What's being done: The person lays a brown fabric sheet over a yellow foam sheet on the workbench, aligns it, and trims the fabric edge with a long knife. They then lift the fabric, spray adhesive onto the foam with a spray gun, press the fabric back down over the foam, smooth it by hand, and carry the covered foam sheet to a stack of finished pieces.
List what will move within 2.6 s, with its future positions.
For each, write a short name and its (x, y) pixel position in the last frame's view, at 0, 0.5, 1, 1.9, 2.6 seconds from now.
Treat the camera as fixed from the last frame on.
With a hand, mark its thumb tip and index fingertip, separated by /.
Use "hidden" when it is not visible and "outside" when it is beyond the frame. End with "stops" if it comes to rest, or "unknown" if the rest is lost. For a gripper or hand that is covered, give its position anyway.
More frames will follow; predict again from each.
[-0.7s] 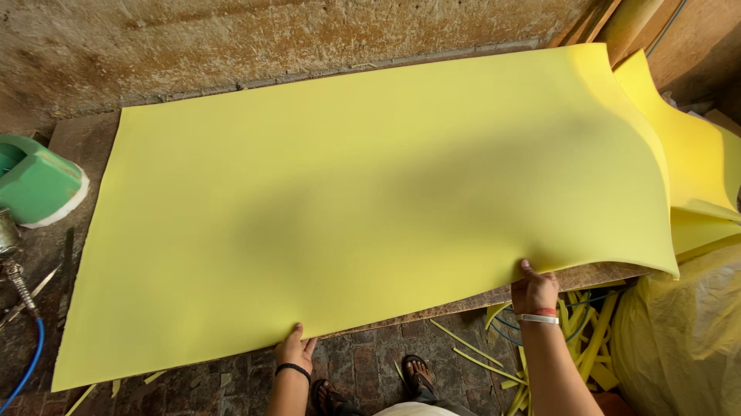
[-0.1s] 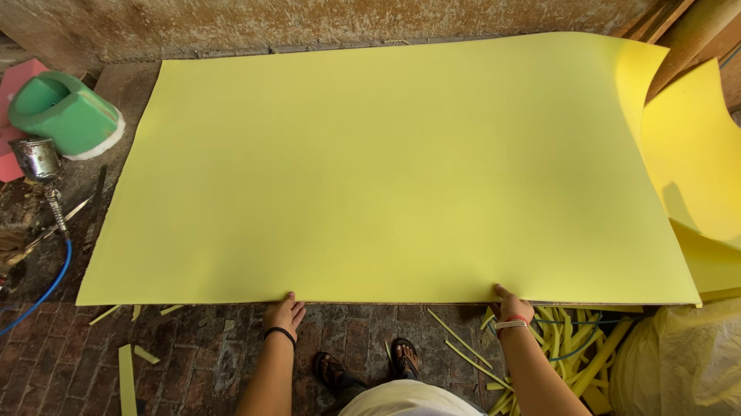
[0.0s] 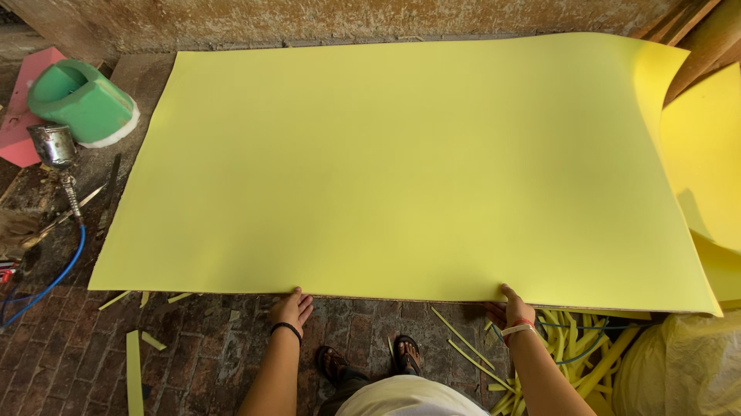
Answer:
large yellow foam sheet: (403, 164) (406, 149) (406, 149) hidden hidden
left hand: (298, 290)/(300, 289) (243, 314)/(249, 311) (120, 388)/(126, 382) outside outside
right hand: (500, 283)/(496, 291) (368, 266)/(368, 277) (226, 280)/(228, 287) outside outside

